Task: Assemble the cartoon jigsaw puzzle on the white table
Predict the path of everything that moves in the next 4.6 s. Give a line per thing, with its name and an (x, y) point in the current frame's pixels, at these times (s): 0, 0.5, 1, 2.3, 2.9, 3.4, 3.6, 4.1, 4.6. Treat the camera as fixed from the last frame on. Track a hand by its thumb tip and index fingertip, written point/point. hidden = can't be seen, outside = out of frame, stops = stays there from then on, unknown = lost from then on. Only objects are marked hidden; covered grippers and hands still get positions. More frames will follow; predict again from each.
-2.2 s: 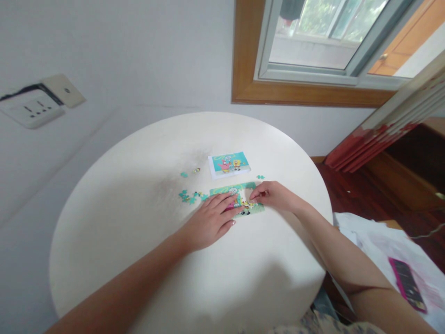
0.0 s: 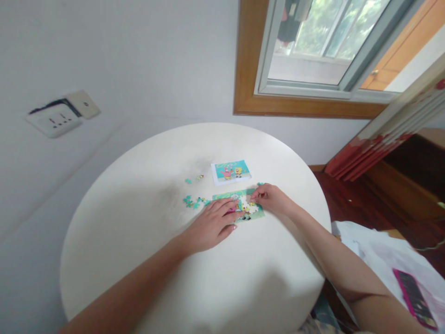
yellow-green puzzle piece: (250, 199) (251, 191) (204, 188) hidden hidden hidden hidden hidden (200, 192)
teal puzzle piece: (188, 203) (188, 203) (188, 203) (188, 203) (187, 206) (186, 206) (188, 198) (229, 199) (246, 199)
left hand: (234, 226)/(245, 214) (235, 228)/(242, 215) (173, 180)/(180, 183) (179, 208)/(184, 200) (180, 211)/(184, 206) (182, 212)/(182, 209) (186, 205)/(184, 205) (223, 210)/(224, 206) (234, 230)/(244, 219)
right hand: (253, 199)/(252, 203) (253, 188)/(251, 192) (208, 184)/(204, 187) (187, 210)/(190, 204) (189, 209)/(189, 205) (190, 209)/(186, 208) (195, 204)/(189, 204) (231, 203)/(230, 201) (246, 200)/(245, 202)

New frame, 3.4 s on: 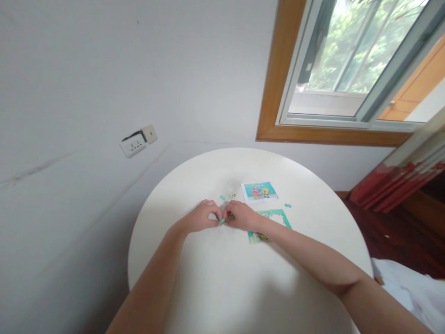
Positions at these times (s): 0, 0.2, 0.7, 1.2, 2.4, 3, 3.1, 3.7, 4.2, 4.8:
teal puzzle piece: (222, 219) (226, 211) (265, 215) (278, 217) (284, 222) (289, 224) (290, 224) (289, 223) (288, 224) hidden
left hand: (221, 224)/(221, 221) (226, 217)/(224, 217) (261, 224)/(261, 220) (269, 246)/(279, 236) (268, 244)/(278, 236) (268, 244)/(278, 235) (268, 244)/(278, 235) (269, 245)/(278, 236) (269, 247)/(278, 236) (221, 197)/(218, 208)
right hand: (227, 222)/(224, 220) (234, 217)/(228, 216) (270, 218)/(266, 217) (279, 218)/(277, 220) (285, 224)/(284, 225) (292, 224)/(295, 231) (291, 224)/(294, 231) (288, 222)/(292, 230) (286, 215)/(285, 220) (248, 204)/(238, 203)

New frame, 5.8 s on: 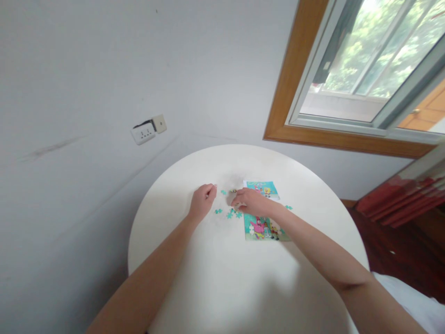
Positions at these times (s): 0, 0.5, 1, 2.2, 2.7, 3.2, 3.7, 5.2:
teal patterned puzzle piece: (233, 211) (234, 210) (230, 203) (286, 205) (285, 210) (284, 210) (283, 221) (286, 211)
left hand: (216, 186)/(212, 198) (217, 187)/(214, 198) (229, 203)/(228, 208) (271, 213)/(269, 216) (275, 216)/(273, 219) (275, 220)/(273, 222) (278, 221)/(274, 222) (278, 207)/(275, 211)
right hand: (240, 208)/(231, 209) (239, 212)/(233, 212) (238, 212)/(233, 210) (293, 209)/(286, 207) (292, 213)/(285, 212) (292, 215)/(284, 215) (288, 226)/(284, 226) (292, 212)/(287, 221)

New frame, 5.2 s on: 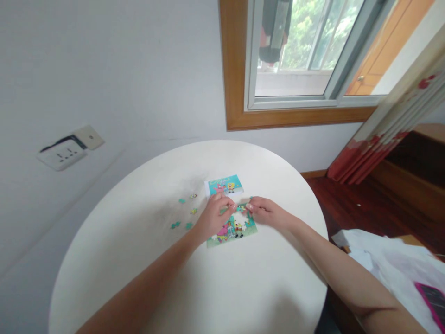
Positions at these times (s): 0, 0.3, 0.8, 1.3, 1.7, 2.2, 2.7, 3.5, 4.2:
teal patterned puzzle piece: (244, 207) (241, 209) (244, 216) (242, 222) (242, 222) (244, 221) (244, 221) stops
left hand: (235, 205)/(234, 210) (236, 211)/(237, 217) (232, 234)/(238, 230) (234, 235)/(240, 228) (234, 235)/(239, 229) (233, 235)/(241, 230) (233, 235)/(242, 231) (185, 206)/(192, 200) (171, 210)/(179, 208)
right hand: (247, 208)/(247, 218) (243, 206)/(246, 214) (242, 215)/(246, 219) (240, 221)/(244, 222) (240, 223)/(243, 221) (245, 219)/(246, 223) (245, 220)/(244, 225) (251, 216)/(252, 221) (256, 200)/(254, 193)

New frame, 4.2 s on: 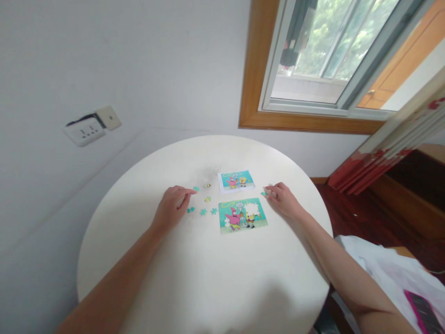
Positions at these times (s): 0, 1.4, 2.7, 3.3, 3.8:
teal puzzle piece: (264, 194) (261, 200) (255, 207) (258, 207) hidden
right hand: (267, 195)/(264, 189) (262, 201)/(259, 201) (258, 210)/(253, 212) (267, 211)/(258, 213) (246, 207)/(237, 210)

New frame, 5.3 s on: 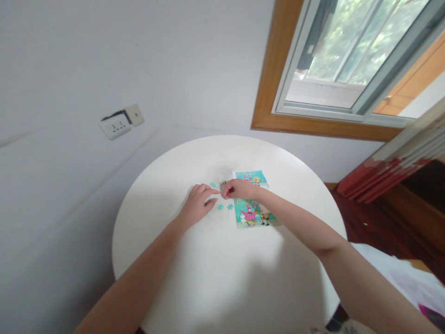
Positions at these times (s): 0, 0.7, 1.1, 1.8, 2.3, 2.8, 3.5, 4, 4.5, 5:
teal puzzle piece: (220, 207) (220, 207) (220, 204) (266, 200) (266, 205) (265, 205) (265, 205) (269, 205) (264, 204) (263, 201)
left hand: (215, 199)/(220, 194) (209, 194)/(216, 191) (215, 200)/(219, 199) (245, 222)/(254, 214) (267, 248)/(274, 229) stops
right hand: (227, 198)/(224, 199) (226, 206)/(220, 205) (225, 209)/(220, 207) (266, 203)/(265, 204) (268, 206)/(268, 208) (267, 208)/(267, 208) (268, 207)/(265, 206) (272, 210)/(268, 209) (265, 206)/(264, 208) (267, 205)/(262, 203)

